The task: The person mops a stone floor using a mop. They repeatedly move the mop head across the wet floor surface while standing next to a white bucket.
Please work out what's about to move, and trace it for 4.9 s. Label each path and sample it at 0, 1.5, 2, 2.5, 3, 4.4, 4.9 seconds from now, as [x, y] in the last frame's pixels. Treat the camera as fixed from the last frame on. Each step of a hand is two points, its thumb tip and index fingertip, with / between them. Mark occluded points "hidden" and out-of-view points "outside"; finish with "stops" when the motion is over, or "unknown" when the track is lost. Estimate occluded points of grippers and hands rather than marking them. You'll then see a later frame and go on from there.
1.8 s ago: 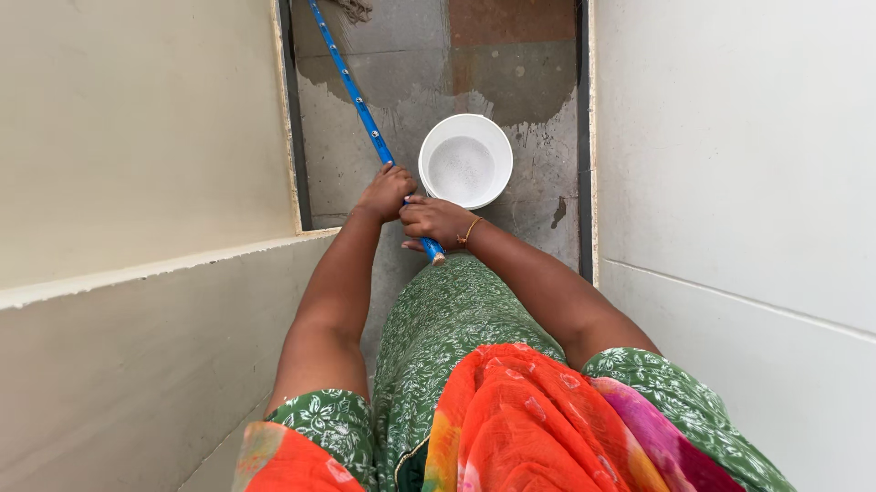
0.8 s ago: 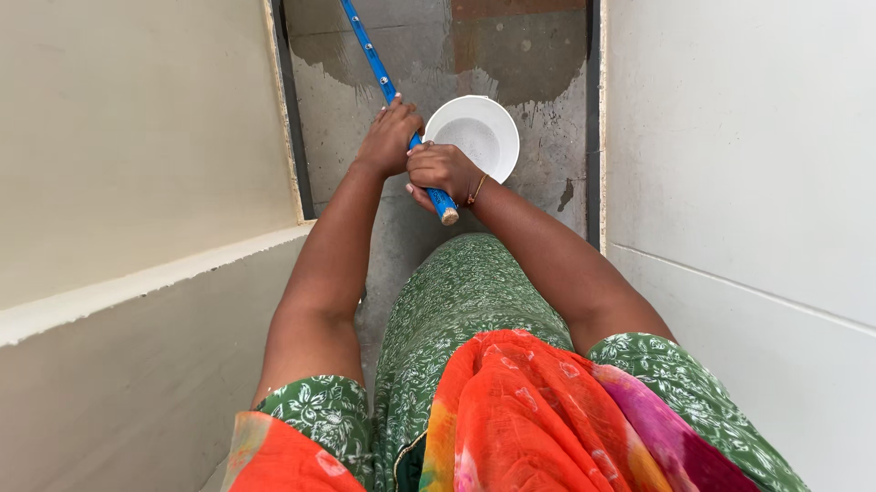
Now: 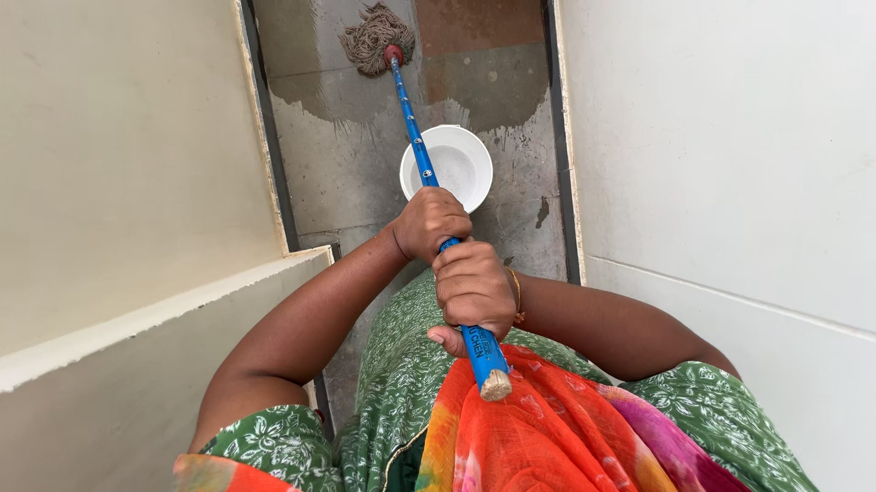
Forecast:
blue-handled string mop: [426, 168] [468, 109] [525, 216] [489, 141] [512, 227] [424, 256] [453, 220]
left hand: [467, 249]/[456, 234] [487, 168]/[474, 162] [548, 289]/[533, 278] [497, 194]/[485, 190] [518, 277]/[497, 272] [448, 298]/[425, 284] [461, 250]/[441, 243]
right hand: [430, 332]/[460, 313] [465, 212]/[485, 213] [544, 389]/[573, 385] [468, 253]/[493, 257] [473, 379]/[508, 378] [367, 425]/[410, 395] [395, 332]/[433, 328]

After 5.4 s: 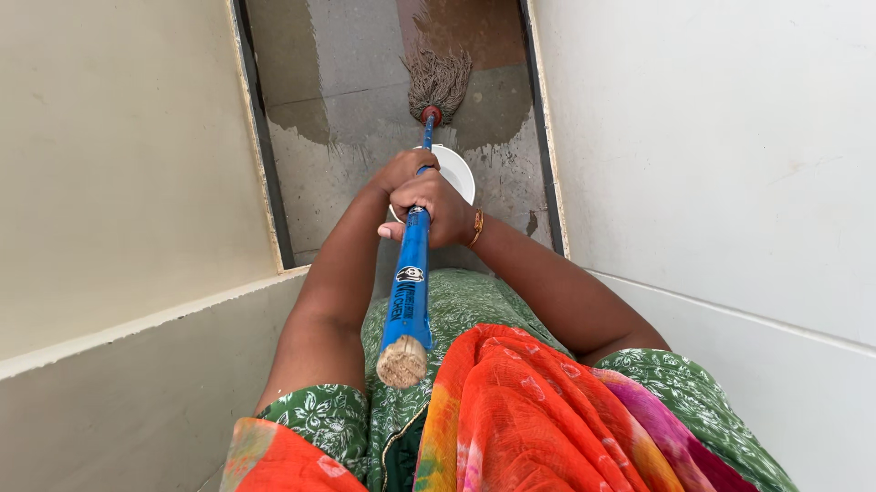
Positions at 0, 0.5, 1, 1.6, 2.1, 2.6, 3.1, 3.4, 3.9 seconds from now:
blue-handled string mop: [423, 169] [420, 223] [392, 267] [394, 234] [408, 207] [456, 178] [408, 217] [392, 258] [369, 340]
left hand: [434, 179]/[435, 171] [442, 227]/[428, 222] [416, 254]/[400, 248] [414, 223]/[405, 223] [426, 202]/[416, 199] [449, 167]/[450, 159] [416, 209]/[417, 202] [409, 247]/[409, 241] [391, 321]/[385, 314]
right hand: [383, 234]/[421, 219] [385, 318]/[419, 306] [364, 358]/[390, 351] [372, 313]/[394, 304] [386, 278]/[415, 269] [440, 185]/[470, 173] [376, 292]/[410, 277] [349, 353]/[385, 330] [317, 454]/[355, 422]

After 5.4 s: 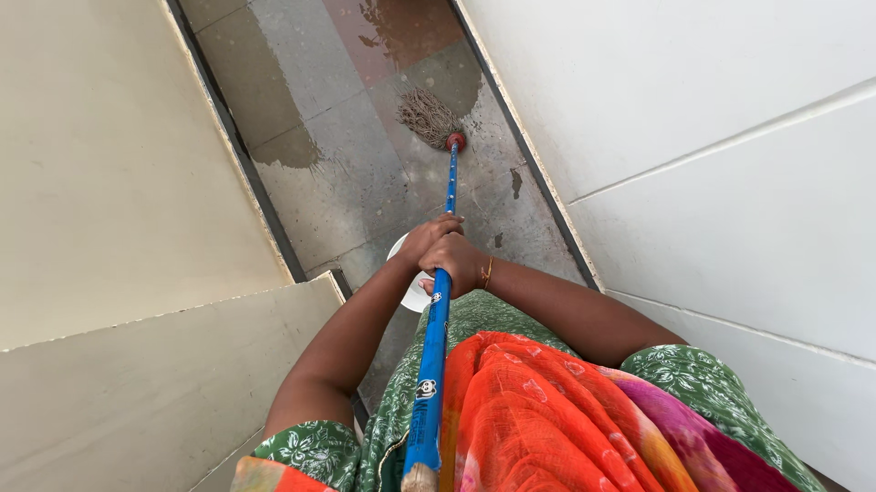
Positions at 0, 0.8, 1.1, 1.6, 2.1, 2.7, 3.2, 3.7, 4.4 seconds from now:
blue-handled string mop: [450, 208] [436, 221] [445, 200] [470, 195] [473, 172] [509, 195] [513, 217] [523, 246] [518, 160]
left hand: [450, 242]/[458, 233] [451, 205]/[448, 190] [456, 173]/[452, 157] [468, 194]/[479, 169] [478, 182]/[482, 178] [533, 243]/[533, 245] [553, 250]/[549, 250] [534, 242]/[532, 248] [523, 161]/[522, 165]
right hand: [424, 288]/[445, 277] [378, 371]/[382, 338] [404, 422]/[450, 395] [451, 310]/[475, 308] [467, 259]/[481, 260] [507, 376]/[547, 354] [564, 441]/[602, 410] [531, 410]/[566, 383] [518, 258]/[547, 252]

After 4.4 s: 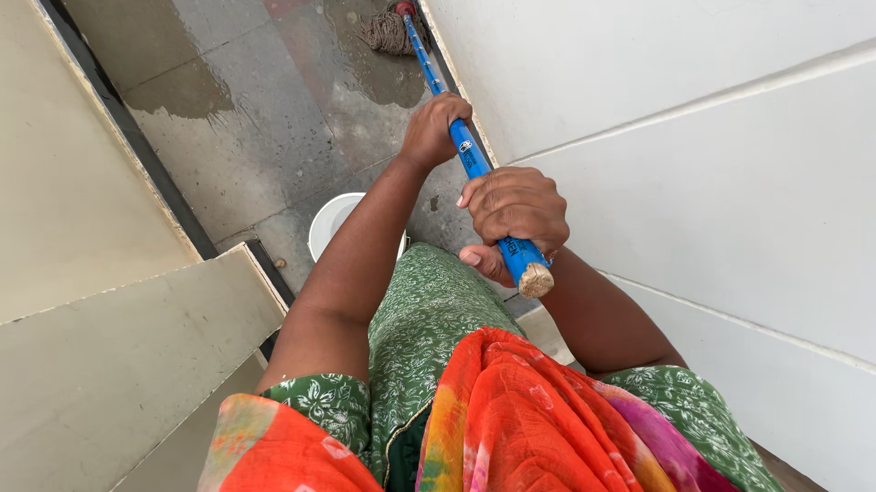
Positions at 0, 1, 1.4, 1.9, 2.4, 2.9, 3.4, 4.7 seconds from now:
blue-handled string mop: [456, 127] [444, 292] [447, 299] [454, 262] [448, 238] [465, 253] [471, 190] [482, 255]
left hand: [461, 124]/[459, 129] [474, 297]/[466, 302] [465, 292]/[461, 296] [463, 267]/[465, 267] [454, 252]/[453, 256] [470, 272]/[470, 267] [475, 170]/[468, 167] [485, 245]/[474, 246]
right hand: [458, 259]/[490, 248] outside outside [497, 487]/[517, 489] [484, 410]/[500, 409] [518, 458]/[537, 454] [491, 301]/[504, 305] [479, 438]/[509, 424]

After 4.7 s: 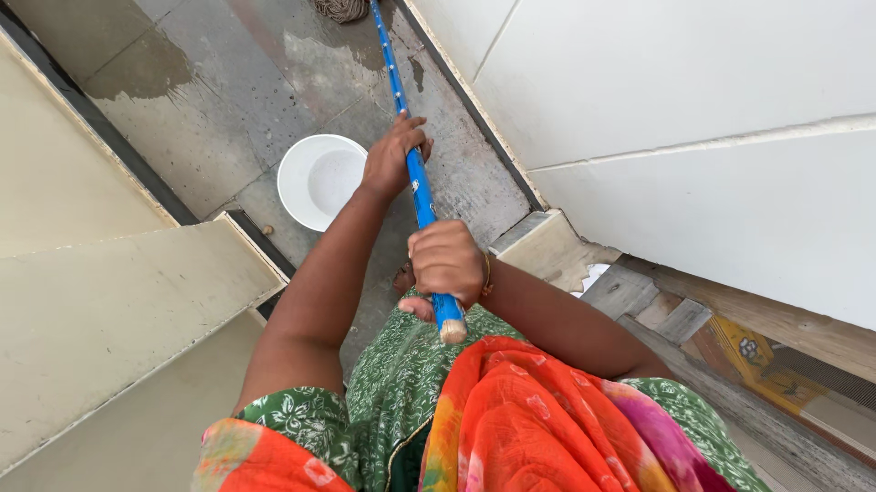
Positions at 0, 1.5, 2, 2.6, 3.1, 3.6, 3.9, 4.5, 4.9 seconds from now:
blue-handled string mop: [405, 126] [394, 184] [386, 96] [423, 43] [480, 140] [387, 37] outside outside [453, 115]
left hand: [432, 140]/[422, 143] [393, 144]/[388, 115] [409, 64]/[408, 64] [450, 30]/[446, 30] [535, 156]/[532, 158] [425, 23]/[423, 22] outside [380, 6]/outside [513, 181]/[493, 177]
right hand: [399, 299]/[435, 282] [402, 340]/[439, 329] [378, 341]/[418, 324] [465, 270]/[500, 270] [671, 487]/[701, 483] [390, 302]/[458, 296] [357, 98]/[379, 96] [392, 56]/[406, 59] [545, 340]/[579, 335]

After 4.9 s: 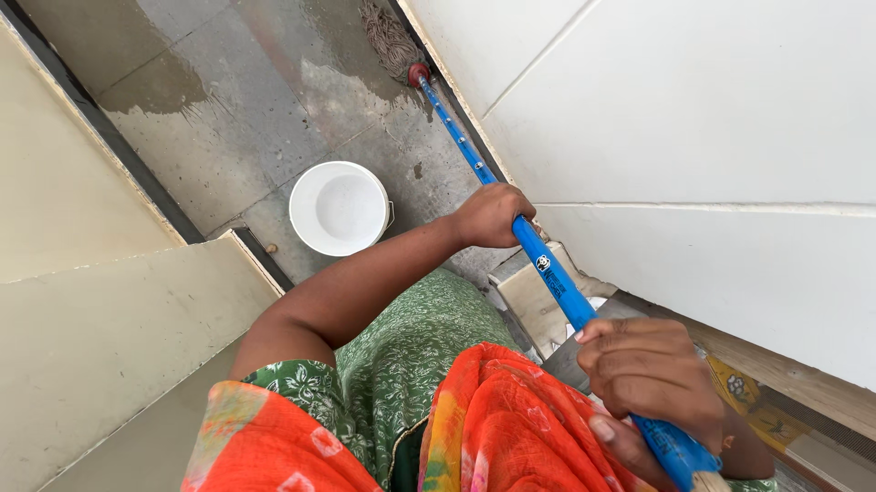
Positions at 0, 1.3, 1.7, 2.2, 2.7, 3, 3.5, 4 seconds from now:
blue-handled string mop: [487, 178] [309, 65] [324, 99] [421, 197] [437, 240] [391, 198] [211, 81] [233, 146]
left hand: [532, 230]/[512, 225] [330, 71]/[318, 59] [340, 102]/[338, 84] [466, 219]/[450, 216] [438, 206]/[443, 194] [401, 166]/[407, 145] [251, 68]/[249, 42] [282, 151]/[275, 132]
right hand: [591, 405]/[622, 402] [326, 149]/[343, 140] [341, 185]/[353, 181] [482, 401]/[512, 390] [452, 473]/[494, 453] outside/[461, 469] [239, 339]/[273, 326] [244, 279]/[261, 271]

